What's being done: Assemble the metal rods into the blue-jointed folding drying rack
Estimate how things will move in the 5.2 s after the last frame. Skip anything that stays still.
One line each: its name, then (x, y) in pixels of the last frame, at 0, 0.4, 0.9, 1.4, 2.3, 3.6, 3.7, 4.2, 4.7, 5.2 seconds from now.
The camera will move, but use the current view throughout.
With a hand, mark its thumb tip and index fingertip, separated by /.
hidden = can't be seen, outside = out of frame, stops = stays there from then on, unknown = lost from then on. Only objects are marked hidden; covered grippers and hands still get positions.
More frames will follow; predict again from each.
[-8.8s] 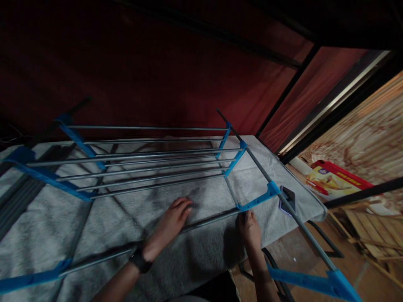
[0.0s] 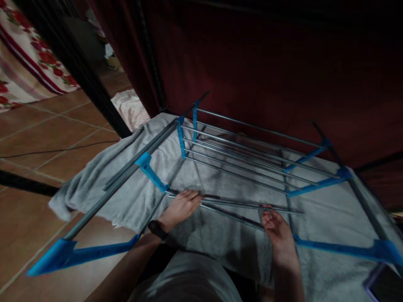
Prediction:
gray metal rod: (234, 202) (228, 196) (227, 189) (226, 189) (226, 193) (229, 198) (226, 197) (221, 195) (223, 201) (225, 202)
left hand: (200, 203)/(202, 200) (201, 194)/(206, 192) (197, 184)/(202, 183) (196, 183)/(201, 182) (206, 189)/(210, 187) (211, 194)/(213, 194) (212, 195)/(215, 192) (213, 195)/(214, 193) (214, 199)/(215, 197) (215, 201)/(215, 198)
right hand: (269, 212)/(273, 210) (270, 210)/(274, 207) (268, 207)/(269, 207) (269, 210)/(267, 198) (263, 211)/(258, 205) (262, 216)/(257, 210) (261, 215)/(257, 209) (275, 219)/(270, 211) (277, 228)/(271, 220) (279, 230)/(273, 221)

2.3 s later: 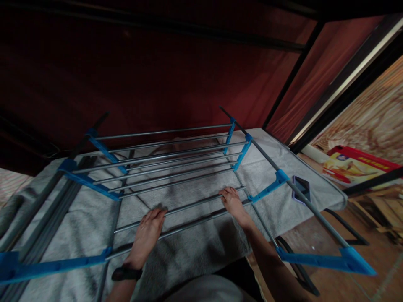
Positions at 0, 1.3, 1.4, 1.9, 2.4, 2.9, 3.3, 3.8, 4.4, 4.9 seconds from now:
gray metal rod: (186, 206) (190, 208) (188, 209) (178, 214) (183, 218) (185, 218) (184, 219) (184, 221) stops
left hand: (162, 218)/(167, 212) (168, 220)/(172, 217) (170, 220)/(173, 214) (168, 221)/(170, 217) (170, 226)/(173, 220) (172, 227)/(174, 221) (171, 228)/(174, 221) (172, 230)/(174, 223) stops
right hand: (223, 197)/(218, 196) (224, 202)/(219, 200) (223, 202)/(218, 200) (231, 200)/(226, 196) (235, 206)/(229, 202) (236, 206)/(230, 202) (248, 207)/(252, 198) (247, 203)/(248, 204) (247, 201)/(248, 203) (249, 199)/(249, 202)

